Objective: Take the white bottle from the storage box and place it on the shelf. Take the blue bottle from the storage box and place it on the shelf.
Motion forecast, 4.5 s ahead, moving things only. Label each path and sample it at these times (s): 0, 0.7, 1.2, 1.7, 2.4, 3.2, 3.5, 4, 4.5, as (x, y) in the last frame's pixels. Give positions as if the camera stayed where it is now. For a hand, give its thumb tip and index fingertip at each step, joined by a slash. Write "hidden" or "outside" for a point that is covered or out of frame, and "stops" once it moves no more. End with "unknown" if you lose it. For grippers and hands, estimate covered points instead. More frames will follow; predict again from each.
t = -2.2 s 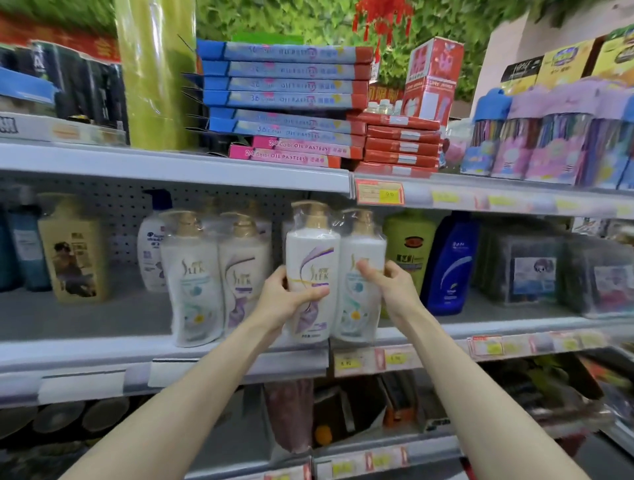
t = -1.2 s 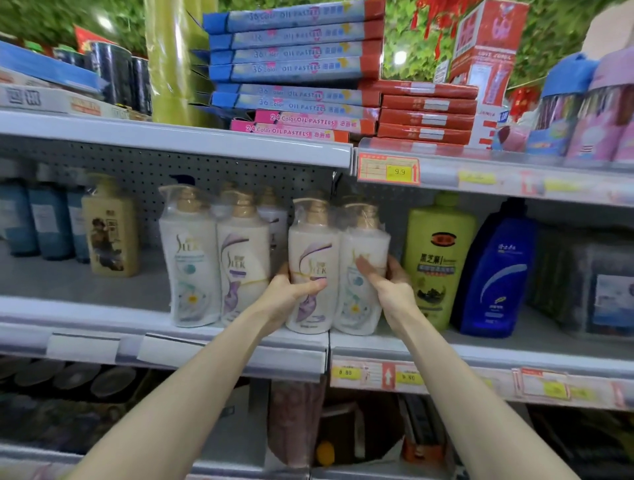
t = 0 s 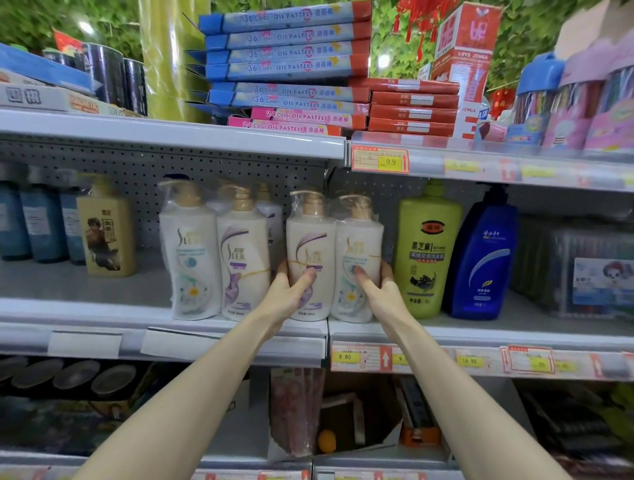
left hand: (314, 270)/(310, 271) (310, 270)/(308, 272) (311, 269)/(304, 271) (315, 265)/(285, 259) (170, 218)/(156, 204) outside outside outside outside
right hand: (352, 266)/(366, 254) (350, 267)/(364, 252) (352, 268)/(365, 253) (355, 262)/(377, 240) (225, 219)/(241, 201) outside outside outside outside

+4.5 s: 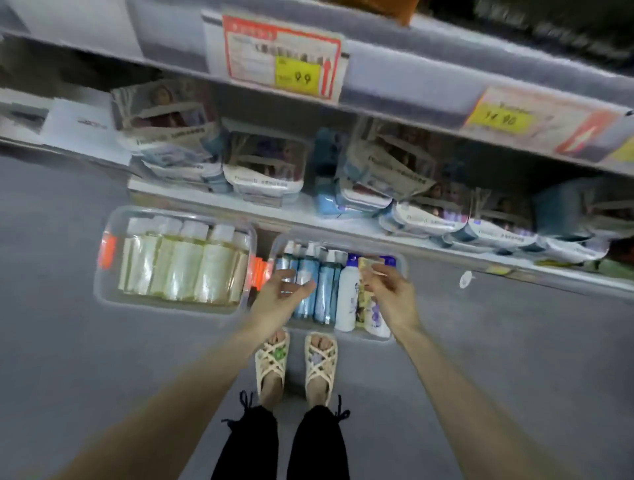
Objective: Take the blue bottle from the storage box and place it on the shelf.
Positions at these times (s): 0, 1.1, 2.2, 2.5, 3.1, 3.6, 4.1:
white Head & Shoulders pump bottle: (348, 296) (350, 295) (354, 298) (363, 305) outside hidden hidden
white Head & Shoulders pump bottle: (379, 300) (381, 300) (396, 314) (410, 326) outside hidden hidden
left hand: (311, 281)/(300, 274) (353, 296)/(338, 287) (363, 300)/(347, 293) (365, 307)/(360, 296) outside/(528, 395) unknown
right hand: (360, 269)/(364, 268) (376, 291)/(388, 294) (389, 307)/(397, 301) (403, 318)/(410, 313) outside unknown

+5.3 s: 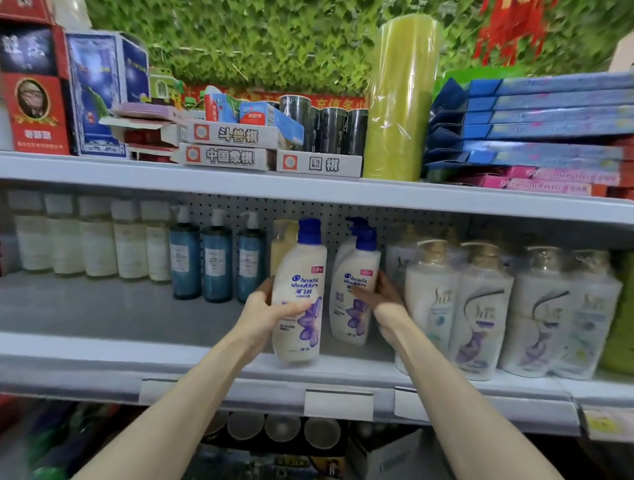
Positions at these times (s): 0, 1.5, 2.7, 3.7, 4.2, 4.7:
white Head & Shoulders pump bottle: (299, 299) (349, 301) (354, 304) stops
white Head & Shoulders pump bottle: (354, 292) (340, 266) stops
left hand: (310, 308)/(298, 287) (357, 313)/(339, 291) (329, 275)/(329, 284) (326, 274)/(344, 284) (330, 301)/(317, 298) (217, 403)/(215, 366)
right hand: (347, 289)/(357, 273) (376, 283)/(360, 289) (382, 281)/(353, 299) (385, 279)/(352, 296) (384, 311)/(376, 304) (285, 387)/(292, 374)

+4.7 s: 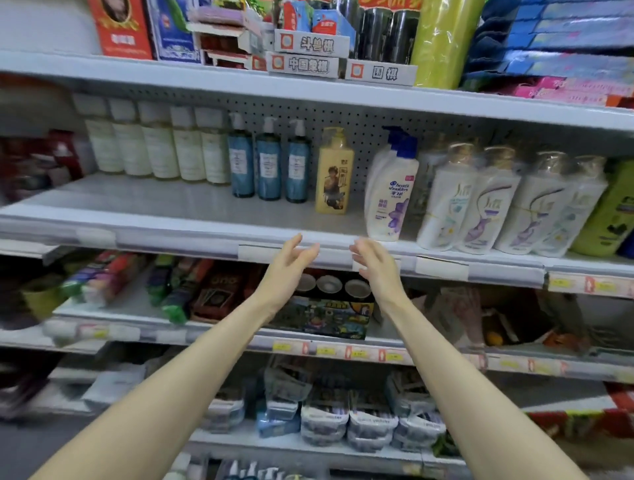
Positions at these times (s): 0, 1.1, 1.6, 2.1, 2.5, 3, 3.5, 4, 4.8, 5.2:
blue pump bottle: hidden outside outside outside outside outside outside (227, 432) (183, 227) (208, 204)
blue pump bottle: hidden outside outside outside outside outside outside (265, 437) (238, 225) (264, 197)
left hand: (317, 242)/(304, 228) (221, 438)/(213, 446) outside outside outside outside outside (227, 440)/(235, 424) (182, 227)/(203, 209) (223, 206)/(215, 185)
right hand: (354, 239)/(352, 238) (253, 442)/(256, 446) outside outside outside outside outside (263, 441)/(267, 427) (226, 221)/(252, 198) (248, 197)/(278, 177)

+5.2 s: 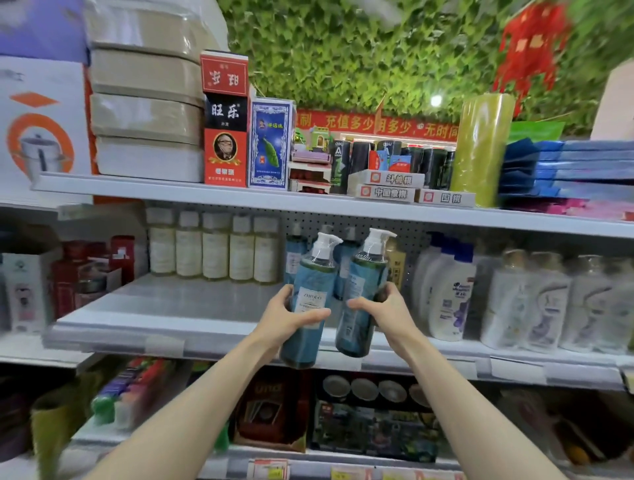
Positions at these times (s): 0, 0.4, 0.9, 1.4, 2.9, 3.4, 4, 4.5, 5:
blue pump bottle: (308, 311) (318, 286) (319, 285) (319, 284) (321, 285) (318, 284) (323, 281) stops
blue pump bottle: (361, 303) (357, 284) (350, 284) (352, 284) (353, 284) (353, 284) stops
left hand: (328, 313)/(314, 292) (332, 286)/(320, 274) (328, 285)/(322, 272) (326, 294)/(307, 270) (332, 296)/(319, 275) (321, 304)/(312, 280) (326, 298)/(313, 276) (326, 296)/(311, 273) (325, 294)/(310, 272)
right hand: (344, 302)/(364, 282) (341, 283)/(361, 277) (335, 280)/(355, 266) (342, 282)/(357, 270) (345, 298)/(357, 279) (346, 300)/(358, 281) (347, 298)/(360, 279) stops

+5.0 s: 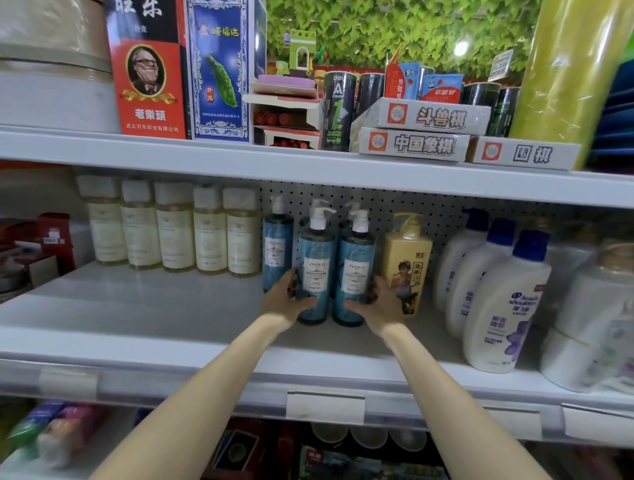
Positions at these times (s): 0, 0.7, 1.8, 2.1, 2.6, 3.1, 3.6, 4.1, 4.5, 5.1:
blue pump bottle: (315, 275) (320, 277) (269, 402) stops
blue pump bottle: (354, 277) (362, 280) (304, 422) stops
left hand: (315, 300)/(297, 266) (322, 304)/(294, 277) outside outside outside outside outside outside outside outside
right hand: (343, 301)/(366, 276) (354, 303)/(375, 281) outside outside outside outside outside outside outside outside

